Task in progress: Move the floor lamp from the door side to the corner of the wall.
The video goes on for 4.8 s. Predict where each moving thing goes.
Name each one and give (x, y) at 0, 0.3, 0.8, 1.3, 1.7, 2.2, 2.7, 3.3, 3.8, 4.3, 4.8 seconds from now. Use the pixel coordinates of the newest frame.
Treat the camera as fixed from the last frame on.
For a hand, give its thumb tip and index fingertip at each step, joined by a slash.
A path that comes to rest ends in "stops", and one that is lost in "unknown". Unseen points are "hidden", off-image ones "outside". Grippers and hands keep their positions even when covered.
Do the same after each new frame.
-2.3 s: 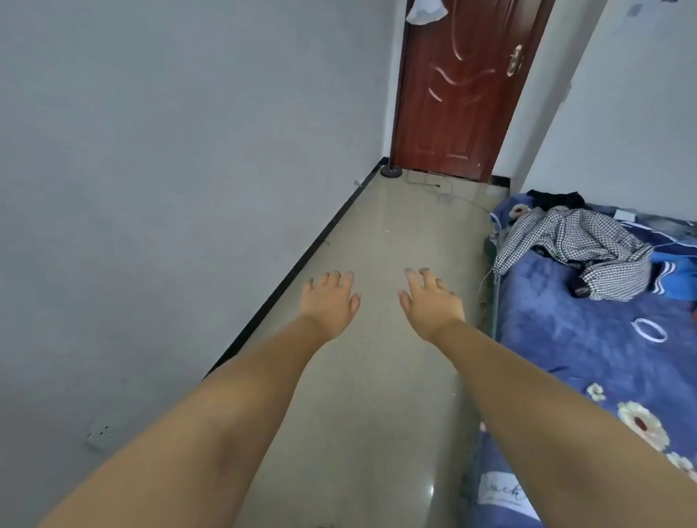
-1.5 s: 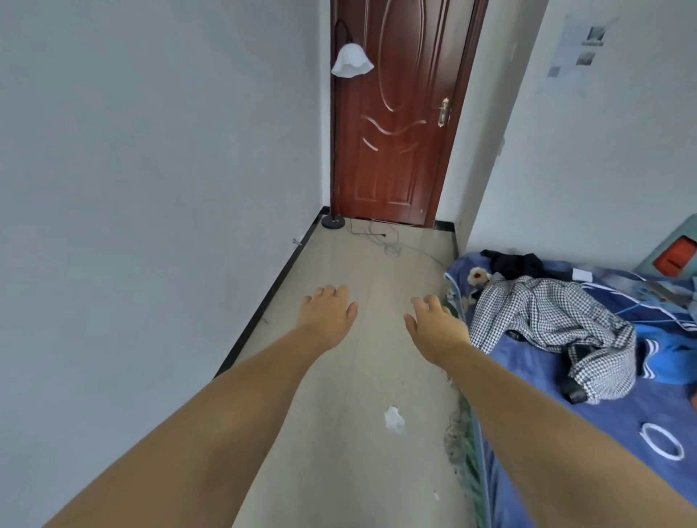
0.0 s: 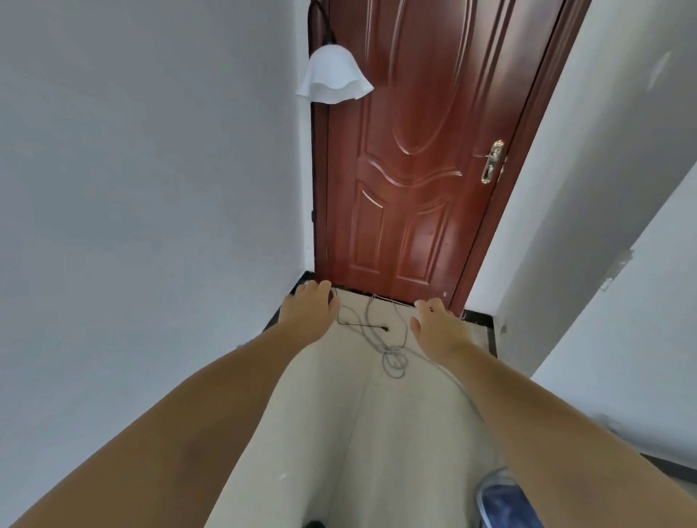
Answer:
black floor lamp with white shade: (314, 185) (314, 185) (314, 185) (314, 185) (314, 185) (323, 192) (314, 198) (311, 180) (297, 151) (256, 215) outside
black power cord with inline switch: (351, 323) (351, 323) (351, 323) (351, 323) (351, 323) (294, 294) (311, 254) (312, 253) (260, 238) (145, 321) outside
left hand: (333, 295)/(325, 291) (334, 223)/(327, 223) (346, 184)/(341, 187) (334, 207)/(330, 212) (317, 220)/(305, 221) (315, 215)/(317, 215) (312, 215)/(314, 213) (312, 201)/(313, 199) (290, 176)/(295, 173) (247, 236)/(261, 234) outside/(3, 480)
right hand: (414, 314)/(420, 310) (380, 242)/(384, 239) (380, 196)/(383, 198) (358, 204)/(359, 207) (331, 235)/(333, 236) (313, 262)/(314, 265) (313, 238)/(311, 237) (308, 233)/(312, 230) (293, 223)/(301, 219) (253, 300)/(264, 294) outside

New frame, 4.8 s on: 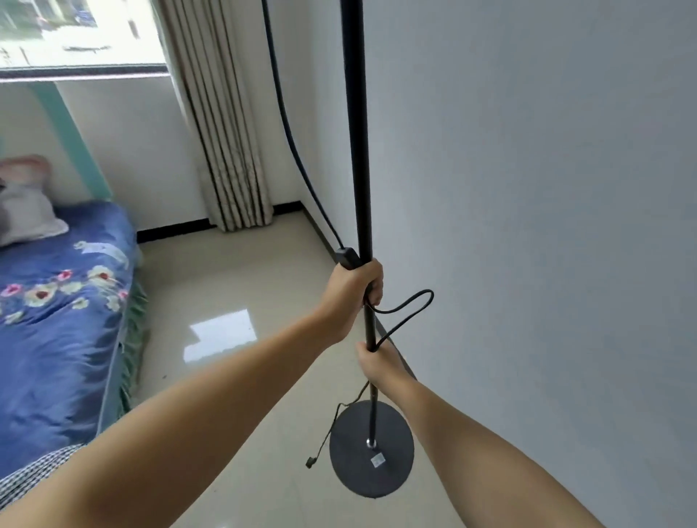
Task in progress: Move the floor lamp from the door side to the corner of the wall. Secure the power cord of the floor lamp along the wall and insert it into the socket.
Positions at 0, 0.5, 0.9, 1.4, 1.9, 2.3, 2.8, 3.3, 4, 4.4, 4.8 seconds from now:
black floor lamp with white shade: (366, 257) (249, 158) (225, 113) (231, 90) (260, 90) (285, 124) (294, 147) (291, 146) stops
black power cord with inline switch: (428, 293) (324, 222) (298, 184) (298, 165) (323, 177) (327, 204) (339, 196) (324, 189) (346, 191) (350, 187) (354, 187)
left hand: (378, 281)/(367, 289) (253, 165)/(247, 165) (226, 115)/(221, 115) (231, 93)/(228, 91) (260, 96)/(254, 94) (283, 125)/(277, 124) (290, 147)/(286, 148) (287, 143)/(284, 139) (307, 163)/(307, 165) (313, 166)/(311, 170) (313, 164)/(313, 168)
right hand: (361, 344)/(368, 358) (258, 226)/(264, 229) (232, 169)/(235, 171) (238, 138)/(237, 137) (257, 132)/(254, 134) (277, 155)/(274, 156) (291, 172)/(289, 172) (294, 176)/(294, 178) (312, 174)/(309, 176) (313, 168)/(314, 173) (316, 168)/(316, 175)

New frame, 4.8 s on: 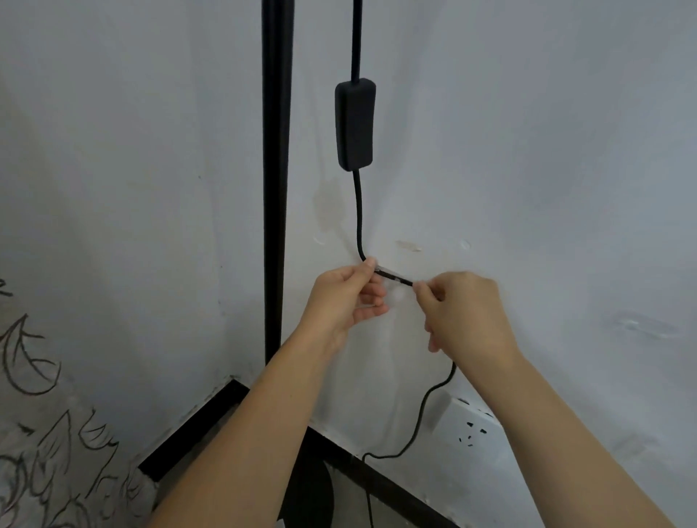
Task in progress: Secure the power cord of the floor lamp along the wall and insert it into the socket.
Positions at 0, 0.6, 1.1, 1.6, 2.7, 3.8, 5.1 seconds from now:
black power cord with inline switch: (394, 278) (451, 349) (559, 336) (585, 313) (621, 324) (605, 309) (620, 270)
left hand: (375, 257)/(383, 279) (440, 317)/(450, 332) (503, 316)/(516, 336) (532, 294)/(561, 317) (651, 425)/(608, 446) (481, 492)/(504, 502) (443, 480)/(431, 496)
right hand: (421, 277)/(430, 312) (474, 385)/(475, 420) outside outside (640, 476)/(634, 521) (553, 464)/(536, 483) (489, 493)/(477, 507)

